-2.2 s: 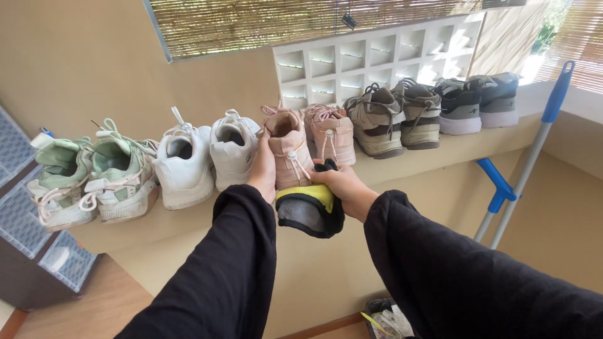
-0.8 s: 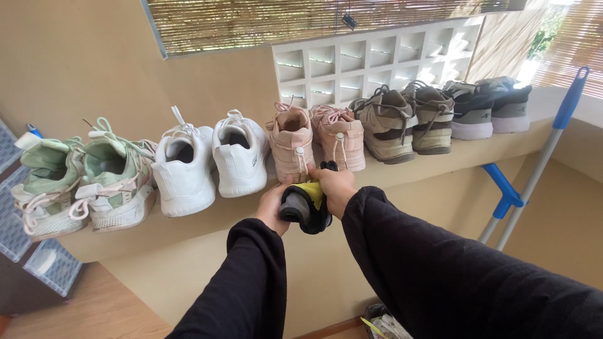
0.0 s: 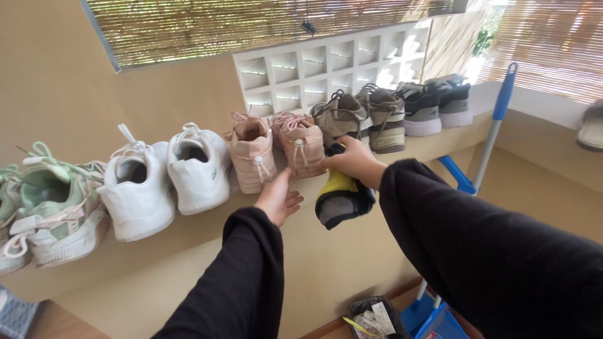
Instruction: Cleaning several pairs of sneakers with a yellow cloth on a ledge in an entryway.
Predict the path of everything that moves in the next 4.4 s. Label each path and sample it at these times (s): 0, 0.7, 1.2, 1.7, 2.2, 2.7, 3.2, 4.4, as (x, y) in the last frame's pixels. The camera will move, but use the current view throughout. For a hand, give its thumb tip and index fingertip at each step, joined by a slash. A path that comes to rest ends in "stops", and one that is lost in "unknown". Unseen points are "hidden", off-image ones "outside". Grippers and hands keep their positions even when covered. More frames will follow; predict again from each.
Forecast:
pink sneaker: (301, 146) (301, 142) (328, 177) (353, 248) (391, 296) (366, 260) (351, 288) (331, 243)
yellow and gray cloth: (341, 195) (345, 186) (376, 253) (435, 262) (383, 215) (424, 209) (349, 212) (417, 219)
left hand: (291, 170)/(292, 182) (285, 147)/(307, 156) (298, 183)/(330, 178) (347, 282)/(345, 269) (385, 307)/(363, 288) (349, 279)/(345, 276) (339, 270)/(339, 268) (317, 248)/(344, 267)
right hand: (320, 165)/(330, 146) (313, 160)/(317, 131) (352, 212)/(356, 185) (441, 228)/(440, 231) (384, 260)/(374, 216) (458, 187)/(446, 184) (351, 255)/(336, 218) (409, 251)/(419, 220)

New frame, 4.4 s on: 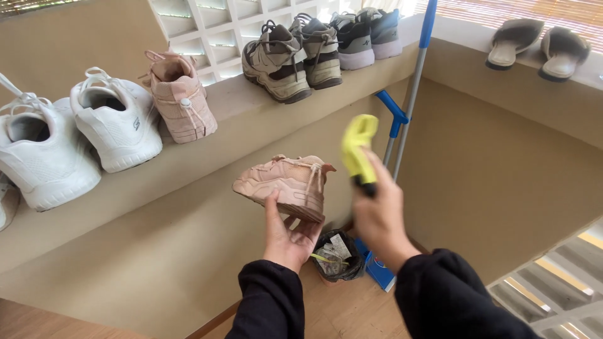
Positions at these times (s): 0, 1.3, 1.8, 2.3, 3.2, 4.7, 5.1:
pink sneaker: (285, 186) (303, 197) (301, 203) (307, 218) (288, 227) (274, 214) (286, 219)
yellow and gray cloth: (359, 149) (327, 159) (323, 164) (308, 170) (305, 178) (372, 168) (368, 150)
left hand: (272, 191)/(300, 207) (274, 200)/(328, 213) (270, 204)/(320, 221) (287, 172)/(287, 176) (258, 182)/(254, 198) (222, 193)/(219, 203) (235, 195)/(225, 215)
right hand: (354, 179)/(361, 150) (330, 156)/(328, 161) (308, 174)/(304, 169) (296, 189)/(293, 182) (314, 213)/(298, 178) (399, 139)/(388, 138) (376, 129)/(376, 123)

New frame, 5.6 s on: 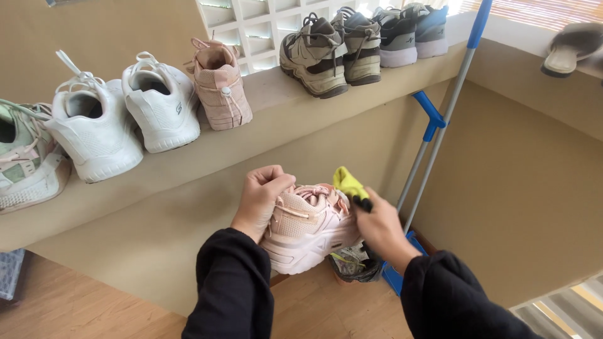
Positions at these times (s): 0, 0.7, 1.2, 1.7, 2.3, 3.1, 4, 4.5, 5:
pink sneaker: (309, 226) (336, 196) (342, 176) (356, 162) (355, 161) (351, 160) (331, 164) (342, 185) (318, 200)
yellow and gray cloth: (351, 186) (350, 234) (374, 209) (394, 196) (399, 197) (401, 188) (380, 193) (378, 138) (348, 188)
left hand: (291, 177)/(281, 193) (337, 180)/(328, 190) (339, 192)/(331, 198) (336, 188)/(327, 187) (328, 188)/(327, 199) (312, 175)/(324, 178) (284, 164)/(321, 155) (311, 175)/(346, 173) (290, 176)/(322, 174)
right hand: (354, 199)/(355, 189) (343, 199)/(336, 213) (350, 188)/(342, 201) (346, 192)/(362, 189) (354, 206)/(370, 193) (351, 204)/(372, 194) (398, 180)/(390, 178) (359, 158)/(381, 131) (359, 179)/(350, 184)

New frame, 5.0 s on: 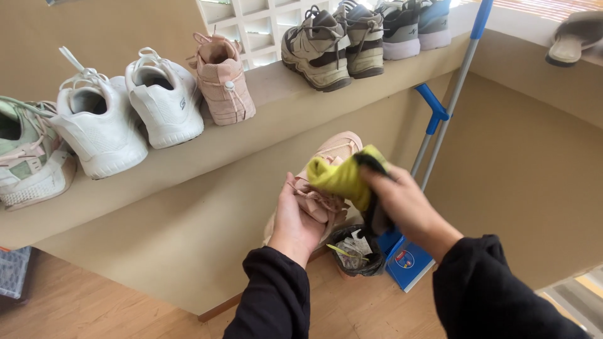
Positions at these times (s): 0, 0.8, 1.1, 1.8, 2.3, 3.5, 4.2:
pink sneaker: (320, 193) (308, 197) (313, 188) (301, 186) (321, 187) (315, 184) (316, 191)
yellow and gray cloth: (351, 181) (333, 161) (370, 157) (332, 194) (347, 122) (347, 159) (392, 145)
left hand: (292, 169)/(324, 167) (296, 161)/(326, 163) (270, 164)/(312, 157) (265, 182)/(277, 180) (281, 182)/(297, 179) (279, 191)/(305, 179) (316, 185)/(318, 194)
right hand: (362, 171)/(352, 176) (335, 178)/(330, 165) (382, 144)/(378, 138) (345, 219)/(332, 201) (352, 147)/(349, 118) (363, 208)/(340, 165) (392, 142)/(389, 130)

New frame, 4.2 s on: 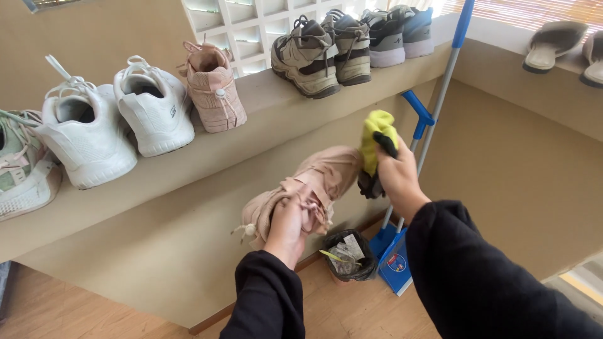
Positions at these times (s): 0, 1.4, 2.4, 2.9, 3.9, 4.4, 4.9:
pink sneaker: (306, 193) (302, 194) (307, 181) (303, 176) (325, 175) (314, 175) (303, 174)
yellow and gray cloth: (378, 146) (350, 192) (337, 154) (343, 228) (361, 205) (356, 217) (353, 209)
left hand: (306, 187)/(308, 196) (230, 182)/(296, 170) (274, 179)/(287, 175) (273, 181)/(283, 170) (289, 179)/(321, 192) (285, 195)/(327, 203) (280, 203)/(310, 204)
right hand: (378, 144)/(375, 133) (361, 188)/(351, 178) (344, 179)/(340, 152) (353, 210)/(349, 199) (352, 192)/(359, 193) (346, 187)/(343, 182) (326, 202)/(352, 162)

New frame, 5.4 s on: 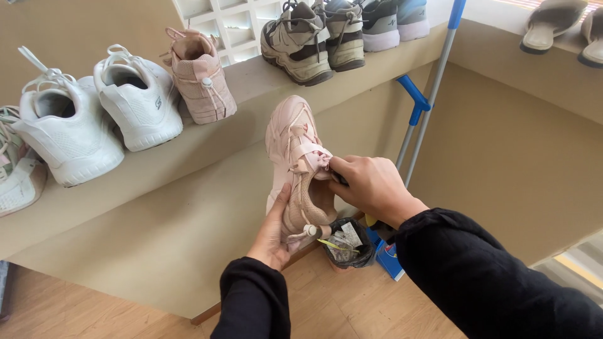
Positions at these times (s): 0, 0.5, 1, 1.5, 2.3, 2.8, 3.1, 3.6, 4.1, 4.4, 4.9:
pink sneaker: (301, 169) (295, 162) (300, 146) (294, 147) (289, 115) (274, 84) (273, 80) (254, 70) (245, 67) (245, 61) (240, 59)
yellow and gray cloth: (372, 222) (379, 207) (385, 196) (385, 184) (362, 199) (343, 164) (334, 155) (311, 134) (292, 132) (304, 123) (336, 107)
left hand: (284, 186)/(303, 196) (276, 180)/(290, 190) (281, 166)/(288, 178) (271, 166)/(294, 175) (264, 122)/(314, 122) (253, 81)/(300, 84) (254, 79)/(297, 84) (239, 83)/(278, 96) (242, 95)/(269, 101) (258, 92)/(275, 93) (284, 78)/(314, 86)
right hand: (329, 185)/(339, 174) (344, 162)/(348, 156) (347, 152)/(347, 140) (337, 156)/(351, 146) (308, 170)/(317, 123) (295, 129)/(313, 68) (291, 117)/(306, 64) (266, 93)/(280, 44) (251, 89)/(268, 45) (261, 80)/(276, 54) (309, 60)/(332, 37)

